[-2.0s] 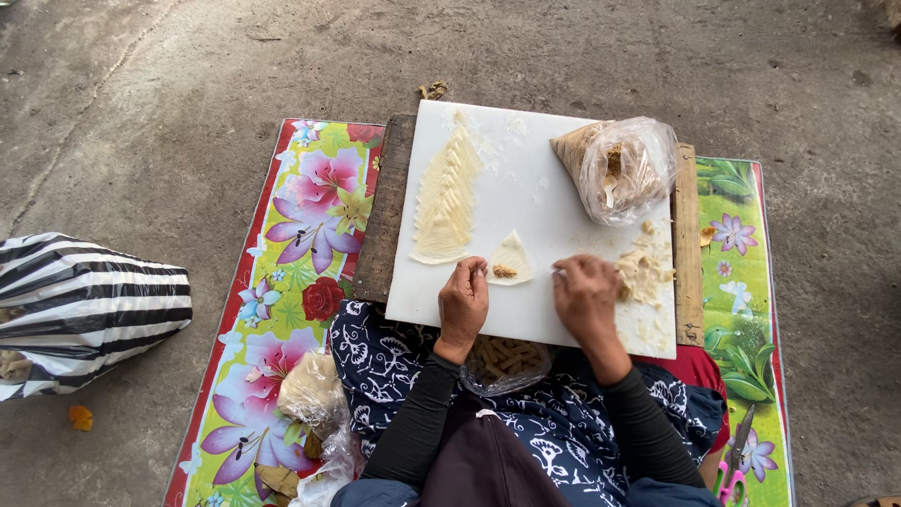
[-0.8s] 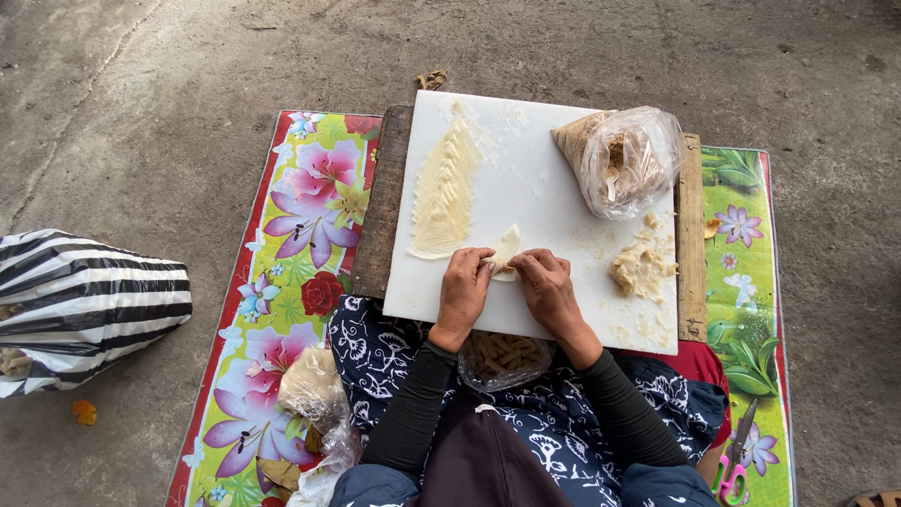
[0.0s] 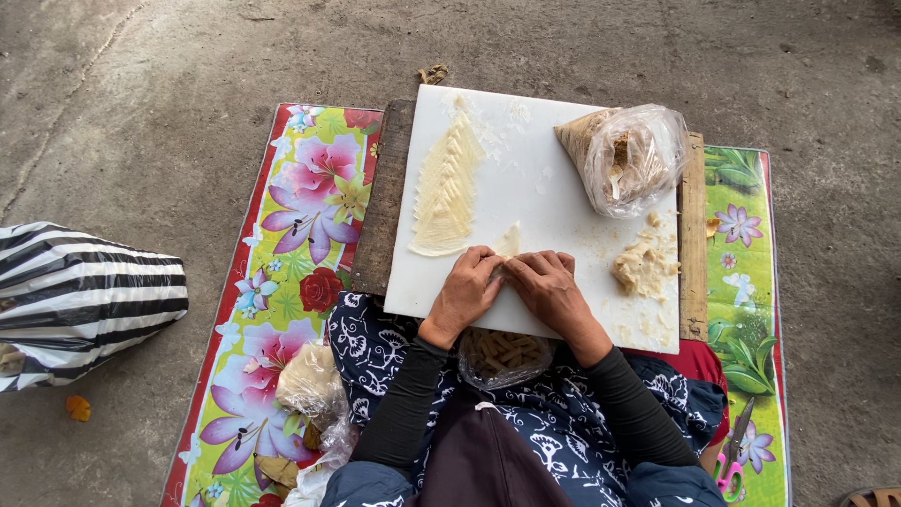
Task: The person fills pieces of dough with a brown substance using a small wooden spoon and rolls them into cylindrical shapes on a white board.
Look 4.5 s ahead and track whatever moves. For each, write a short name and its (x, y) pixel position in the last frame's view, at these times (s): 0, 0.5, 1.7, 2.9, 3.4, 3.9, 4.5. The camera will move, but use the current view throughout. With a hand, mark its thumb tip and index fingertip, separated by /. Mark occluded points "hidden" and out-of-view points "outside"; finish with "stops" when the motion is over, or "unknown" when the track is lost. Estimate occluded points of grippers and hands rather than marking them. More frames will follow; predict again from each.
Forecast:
triangular dough wrapper: (507, 249) (506, 252) (516, 260) (519, 258) (516, 255) (513, 241) (522, 231)
left hand: (503, 279)/(500, 259) (504, 283)/(501, 261) (503, 269)/(499, 264) (508, 263)/(502, 258) (507, 256)/(503, 255) (492, 245)/(494, 241) (485, 246)/(487, 241)
right hand: (510, 278)/(508, 261) (513, 282)/(507, 262) (517, 281)/(513, 274) (517, 271)/(520, 267) (523, 270)/(521, 256) (506, 256)/(530, 221) (524, 247)/(533, 219)

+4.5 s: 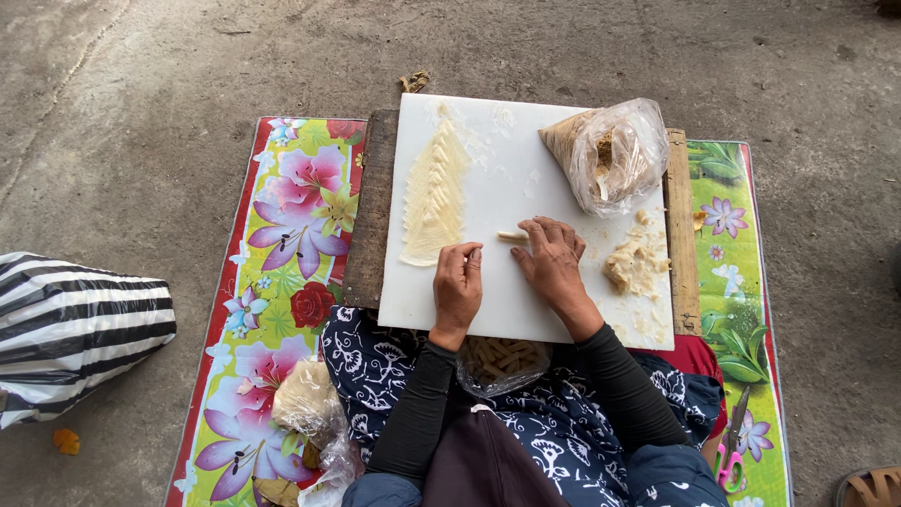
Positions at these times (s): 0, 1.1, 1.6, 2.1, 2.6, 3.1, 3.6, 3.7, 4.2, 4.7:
small wooden spoon: (601, 186) (601, 186) (601, 186) (603, 179) (612, 176) (620, 175) (633, 177) (632, 177) (583, 223) (534, 263)
triangular dough wrapper: hidden (463, 229) (531, 262) (520, 266) stops
left hand: (477, 253)/(478, 248) (468, 224)/(460, 222) (505, 265)/(502, 264) (494, 271)/(488, 269) (496, 273)/(489, 267) (494, 271)/(489, 267) (493, 268)/(490, 264) stops
right hand: (515, 252)/(522, 224) (528, 348)/(524, 335) (578, 316)/(582, 305) (597, 196)/(609, 192) (615, 192)/(628, 185) (637, 186)/(632, 191) (657, 192)/(657, 194) (657, 191)/(656, 192) (615, 243)/(611, 240) (562, 275)/(561, 272)

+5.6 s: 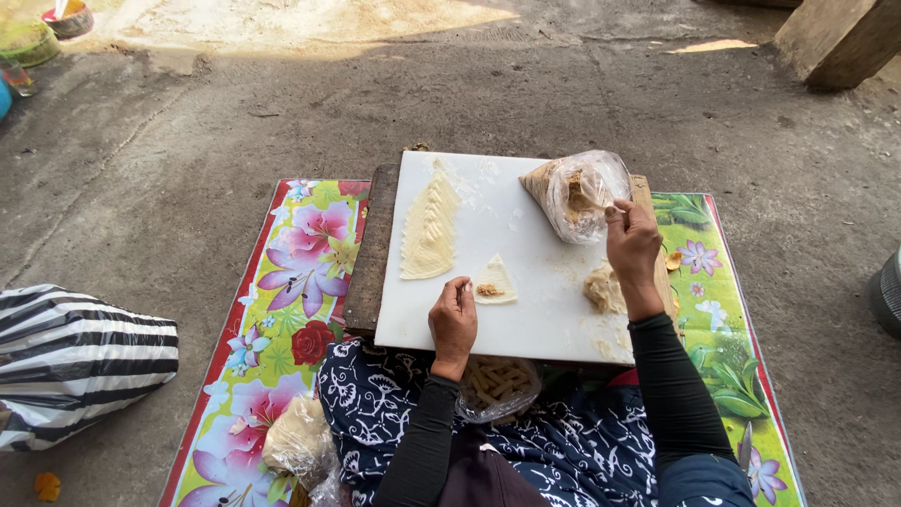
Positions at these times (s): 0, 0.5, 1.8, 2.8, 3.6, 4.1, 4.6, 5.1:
triangular dough wrapper: (494, 284) (494, 284) (497, 289) (509, 297) stops
left hand: (467, 287)/(467, 281) (473, 287)/(467, 280) (479, 292)/(473, 288) (492, 296)/(492, 289) (502, 306)/(499, 294) (506, 309)/(505, 300) stops
right hand: (611, 208)/(618, 203) (517, 308)/(525, 291) (511, 302)/(522, 298) (526, 300)/(525, 295) (516, 306)/(516, 298) (511, 316)/(510, 303) stops

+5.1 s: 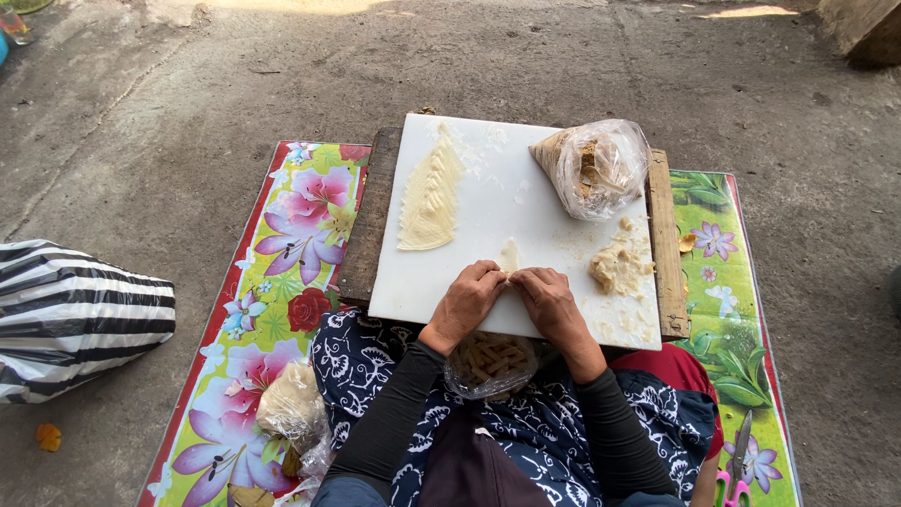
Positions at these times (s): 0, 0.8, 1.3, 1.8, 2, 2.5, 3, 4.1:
triangular dough wrapper: (508, 268) (506, 261) (508, 258) (508, 259) (505, 265) (508, 259) (507, 252) (503, 231)
left hand: (505, 286)/(502, 275) (502, 267)/(495, 260) (502, 277)/(498, 269) (503, 273)/(496, 267) (499, 269)/(493, 267) (501, 260)/(494, 259) (502, 259)/(496, 255) (469, 231)/(465, 224)
right hand: (514, 289)/(512, 278) (513, 268)/(513, 261) (508, 276)/(510, 271) (509, 271)/(512, 265) (508, 273)/(510, 266) (511, 265)/(512, 259) (514, 260)/(515, 254) (508, 239)/(513, 217)

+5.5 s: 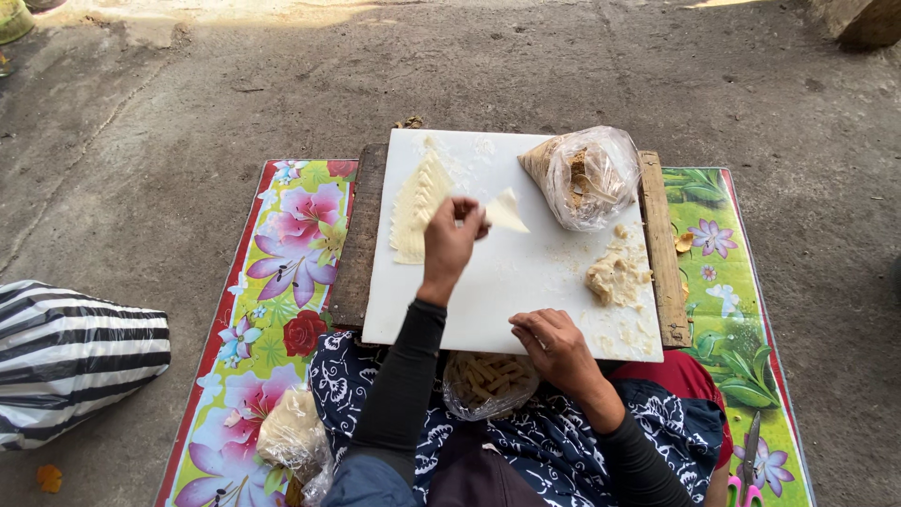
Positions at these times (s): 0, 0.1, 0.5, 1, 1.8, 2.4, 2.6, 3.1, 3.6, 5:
small wooden spoon: (595, 193) (595, 193) (599, 184) (593, 189) (559, 229) (504, 257) (504, 257) (527, 239) (590, 205) (599, 222)
triangular dough wrapper: (504, 214) (505, 252) (495, 253) stops
left hand: (479, 213)/(477, 210) (487, 253)/(485, 250) (478, 260)/(471, 254) (476, 264)/(473, 259) (472, 263)/(470, 257) (469, 264)/(467, 257) (470, 263)/(467, 257) (465, 261)/(466, 256) (478, 264)/(475, 254) (490, 268)/(488, 263)
right hand: (517, 332)/(516, 321) (544, 305)/(546, 297) (602, 193)/(625, 187) (602, 195)/(608, 202) (587, 233)/(583, 239) (529, 261)/(526, 256) (541, 263)/(527, 256) (547, 254)/(546, 244) (586, 226)/(596, 205) (499, 273)/(499, 264)

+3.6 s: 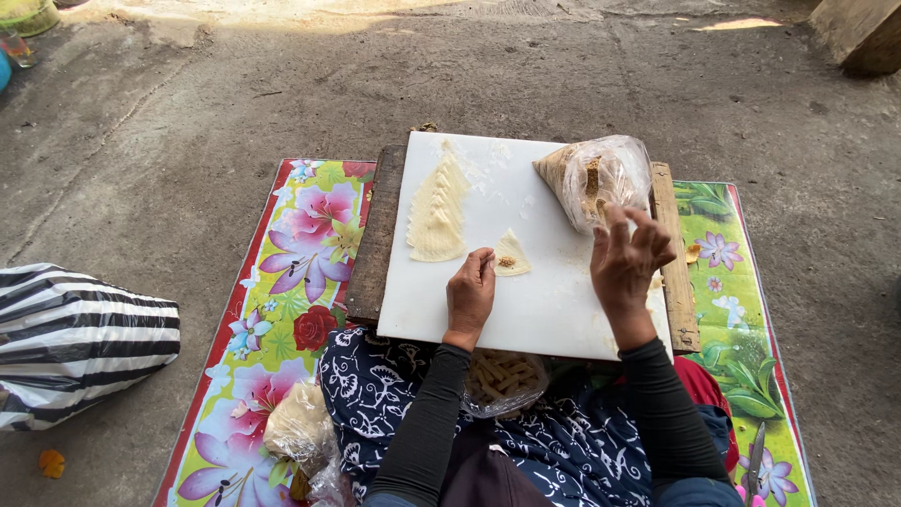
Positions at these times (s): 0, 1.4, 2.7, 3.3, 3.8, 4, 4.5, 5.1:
small wooden spoon: (602, 207) (612, 223) stops
triangular dough wrapper: (510, 256) (507, 250) (508, 246) (508, 241) (505, 241) (507, 242) (505, 240) (501, 235)
left hand: (492, 261)/(489, 251) (504, 265)/(502, 260) (501, 253)/(501, 246) (500, 249)/(498, 247) (498, 245)/(492, 246) (501, 247)/(496, 248) (500, 239)/(496, 239) (494, 232)/(490, 226)
right hand: (599, 226)/(609, 207) (512, 270)/(513, 262) (514, 256)/(512, 247) (508, 260)/(511, 253) (508, 254)/(511, 249) (510, 251)/(511, 247) (512, 246)/(512, 242) (514, 251)/(515, 228)

